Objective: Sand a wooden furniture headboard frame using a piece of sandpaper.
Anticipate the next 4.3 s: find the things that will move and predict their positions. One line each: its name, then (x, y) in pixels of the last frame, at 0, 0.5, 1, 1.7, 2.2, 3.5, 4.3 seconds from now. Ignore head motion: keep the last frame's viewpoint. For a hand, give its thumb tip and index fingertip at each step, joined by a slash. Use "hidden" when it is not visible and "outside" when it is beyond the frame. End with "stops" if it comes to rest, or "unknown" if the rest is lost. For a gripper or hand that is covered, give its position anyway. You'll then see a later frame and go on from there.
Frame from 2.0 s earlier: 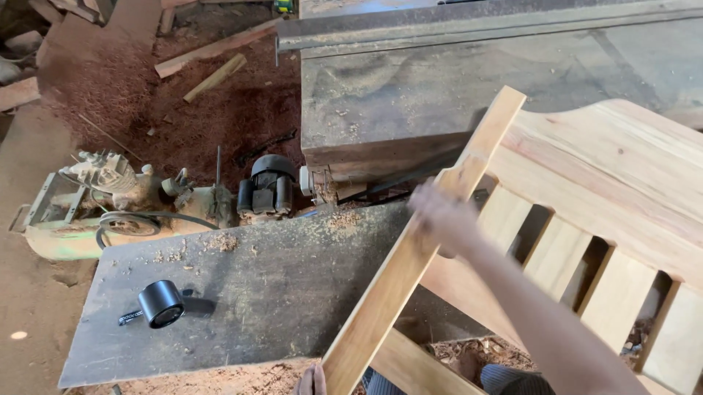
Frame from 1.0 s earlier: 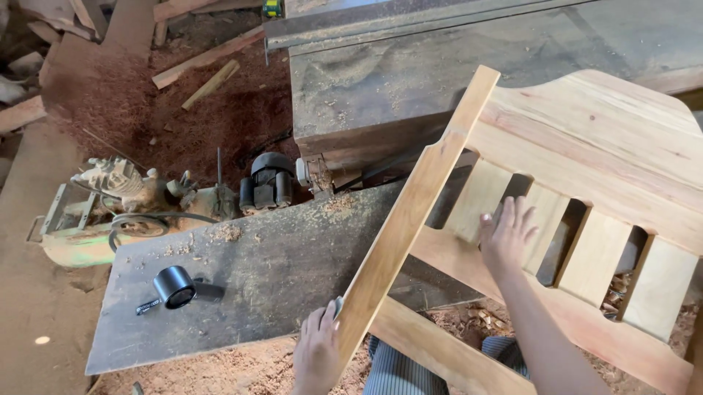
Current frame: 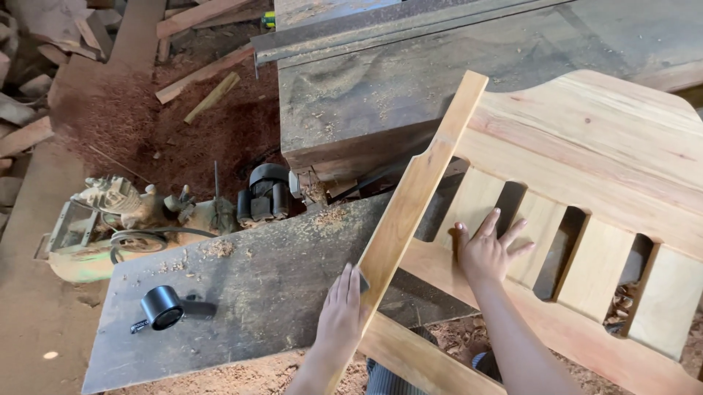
folded dark gray sandpaper: (360, 282) (418, 154) (399, 213) (336, 313) (416, 164) hidden (427, 150)
left hand: (374, 286)/(360, 254) (428, 180)/(406, 151) (416, 235)/(389, 198) (352, 325)/(333, 291) (424, 192)/(402, 164) (357, 287)/(347, 260) (435, 168)/(418, 140)

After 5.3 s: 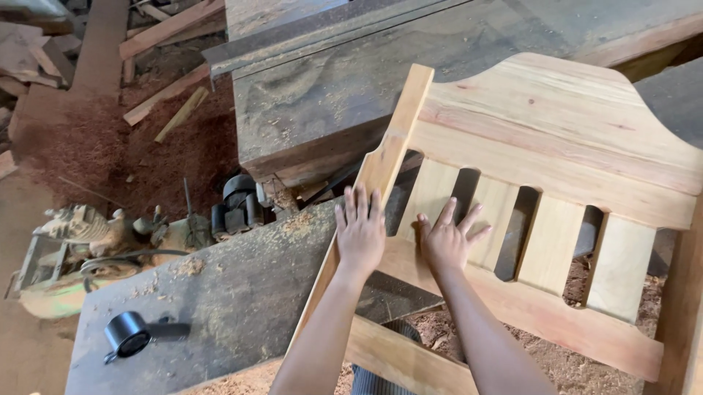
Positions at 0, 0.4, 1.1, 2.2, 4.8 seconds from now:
left hand: (382, 217)/(374, 189) (402, 157)/(393, 129) (402, 150)/(394, 121) (372, 241)/(362, 211) (311, 374)/(287, 347)

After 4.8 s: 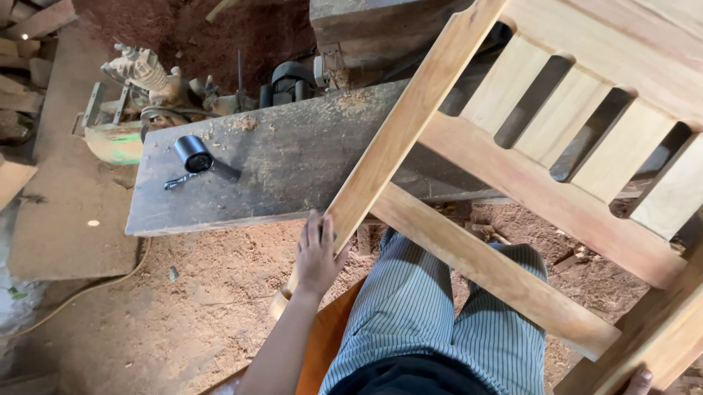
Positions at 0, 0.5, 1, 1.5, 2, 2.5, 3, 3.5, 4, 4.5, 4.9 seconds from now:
folded dark gray sandpaper: hidden (286, 229) (364, 187) (372, 199) (409, 159) (422, 142) (435, 124) (424, 142) (414, 160) (432, 130) (447, 106)
left hand: (347, 243)/(332, 211) (307, 229)/(297, 213) (362, 198)/(354, 179) (377, 209)/(364, 174) (415, 163)/(404, 133) (469, 85)/(464, 43) (440, 125)/(426, 92) (481, 62)/(472, 24) (418, 160)/(404, 124) (497, 29)/outside (452, 108)/(436, 73)

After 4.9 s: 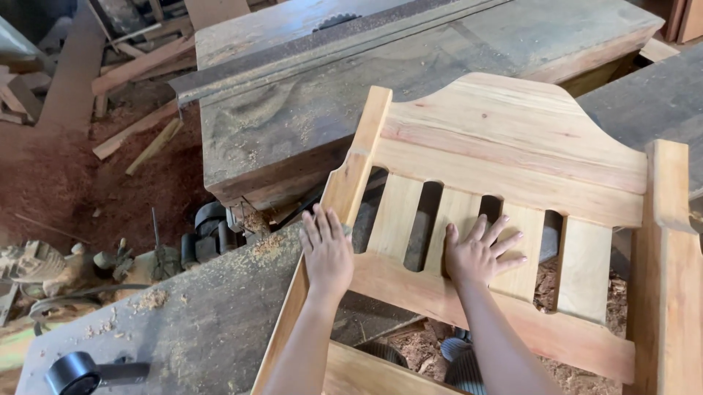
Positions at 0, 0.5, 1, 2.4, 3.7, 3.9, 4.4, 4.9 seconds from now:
folded dark gray sandpaper: (345, 230) (316, 327) outside (335, 270) hidden hidden hidden hidden
left hand: (350, 231)/(327, 204) (370, 160)/(354, 135) outside/(267, 383) (337, 270)/(316, 241) (336, 277)/(318, 248) (362, 189)/(349, 162) (321, 299)/(316, 266) (307, 382)/(289, 350)
right hand: (452, 224)/(485, 215) (452, 220)/(484, 210) (452, 226)/(485, 216) (453, 224)/(485, 214) (452, 222)/(484, 212) (451, 219)/(484, 210) (453, 221)/(485, 212) (423, 306)/(439, 280)

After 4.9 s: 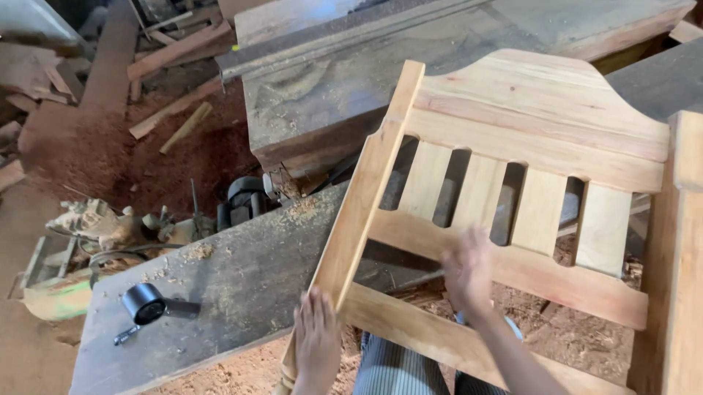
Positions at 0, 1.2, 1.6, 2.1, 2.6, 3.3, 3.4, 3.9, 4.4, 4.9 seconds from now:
folded dark gray sandpaper: hidden (362, 202) (373, 176) (387, 146) hidden hidden hidden (409, 131) (435, 133) (407, 125)
left hand: (339, 320)/(324, 291) (335, 328)/(314, 295) (333, 328)/(317, 303) (360, 272)/(333, 248) (380, 204)/(357, 174) (382, 175)/(365, 138) (386, 177)/(365, 137) (394, 152)/(370, 121) (385, 120)/(382, 127) (380, 147)/(370, 133)
right hand: (448, 247)/(463, 223) (337, 228)/(370, 200) (341, 218)/(375, 192) (377, 152)/(398, 132) (385, 136)/(392, 118) (390, 136)/(398, 120) (391, 135)/(397, 119) (416, 139)/(415, 124) (444, 128)/(448, 121) (411, 124)/(412, 121)

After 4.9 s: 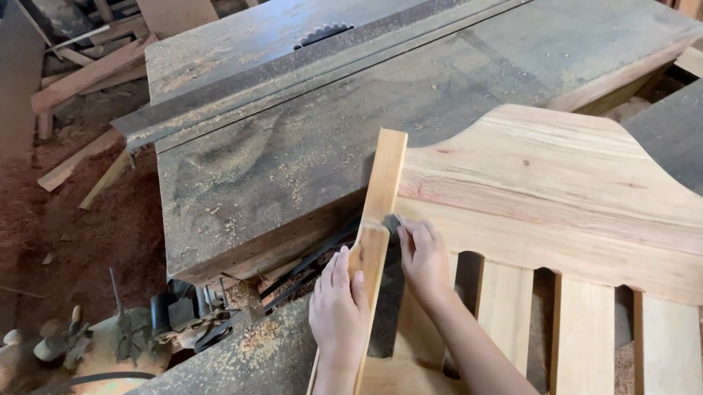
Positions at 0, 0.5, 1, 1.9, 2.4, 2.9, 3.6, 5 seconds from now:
folded dark gray sandpaper: (392, 225) (388, 202) (395, 228) (407, 239) (378, 207) (377, 222) (388, 233) (378, 259)
left hand: (358, 271)/(341, 247) (355, 274)/(338, 249) (354, 273)/(337, 249) (352, 273)/(338, 249) (351, 275)/(337, 248) (351, 272)/(337, 246) (352, 268)/(337, 243) (343, 271)/(334, 244)
right hand: (399, 225)/(400, 218) (398, 215)/(398, 210) (402, 223)/(401, 220) (417, 245)/(421, 237) (382, 213)/(385, 209) (379, 236)/(376, 217) (392, 238)/(388, 216) (382, 279)/(377, 255)

